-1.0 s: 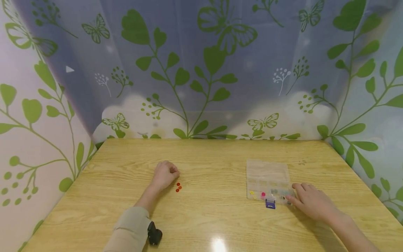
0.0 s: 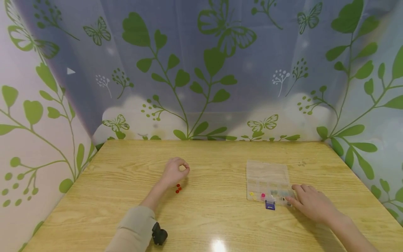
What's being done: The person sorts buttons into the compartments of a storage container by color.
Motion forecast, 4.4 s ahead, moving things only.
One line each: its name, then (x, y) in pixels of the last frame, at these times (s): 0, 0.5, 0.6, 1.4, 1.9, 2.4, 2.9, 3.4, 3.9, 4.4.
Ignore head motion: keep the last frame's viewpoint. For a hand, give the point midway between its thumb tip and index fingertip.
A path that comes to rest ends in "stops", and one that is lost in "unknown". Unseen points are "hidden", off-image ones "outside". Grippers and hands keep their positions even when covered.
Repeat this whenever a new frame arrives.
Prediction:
small orange button: (189, 169) (200, 167) (202, 167) (219, 168) (233, 170) (244, 176) (250, 179) (257, 182) (261, 183) (265, 184)
left hand: (190, 167) (200, 166) (202, 166) (218, 167) (232, 169) (241, 174) (248, 177) (255, 180) (258, 181) (262, 182)

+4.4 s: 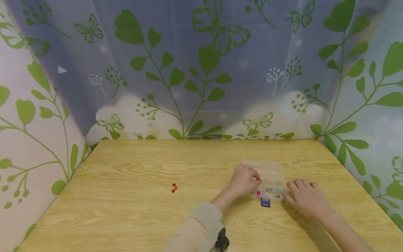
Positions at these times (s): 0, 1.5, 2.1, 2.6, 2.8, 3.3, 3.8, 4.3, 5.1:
left hand: (257, 179) (237, 168) (218, 164) (200, 166) (194, 167) (185, 171) (178, 177) (177, 182) (177, 185)

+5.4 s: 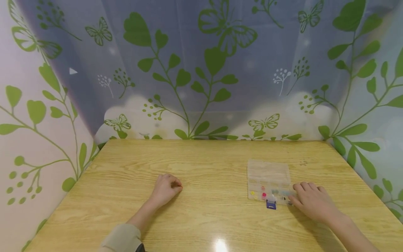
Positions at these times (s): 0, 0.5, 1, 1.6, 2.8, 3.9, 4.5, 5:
small orange button: (181, 188) (182, 188) (182, 187) (183, 187) (211, 179) (246, 180) (256, 182) (262, 182)
left hand: (183, 185) (183, 185) (183, 186) (184, 186) (211, 177) (242, 178) (252, 180) (258, 180)

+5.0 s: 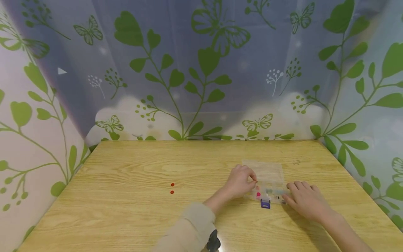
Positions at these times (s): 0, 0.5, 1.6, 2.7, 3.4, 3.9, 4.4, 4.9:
left hand: (252, 180) (255, 180) (239, 172) (202, 168) (180, 170) (177, 176) (176, 180) (174, 183)

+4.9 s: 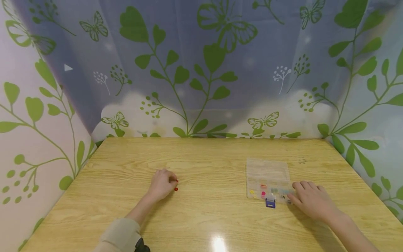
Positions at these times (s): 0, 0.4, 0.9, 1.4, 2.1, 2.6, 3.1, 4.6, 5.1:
small red button: (178, 181) (177, 181) (177, 181) (179, 180) (188, 176) (201, 173) (214, 171) (251, 180) (251, 183)
left hand: (179, 180) (179, 179) (178, 179) (180, 179) (188, 175) (200, 172) (212, 170) (247, 177) (249, 178)

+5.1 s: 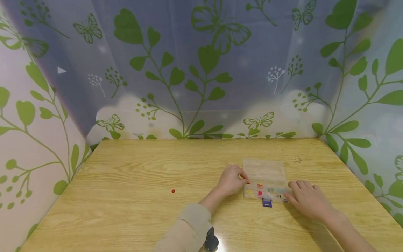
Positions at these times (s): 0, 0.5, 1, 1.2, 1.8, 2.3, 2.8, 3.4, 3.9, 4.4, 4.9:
left hand: (245, 178) (244, 174) (227, 172) (217, 170) (195, 169) (178, 174) (172, 182) (173, 185) (174, 187) stops

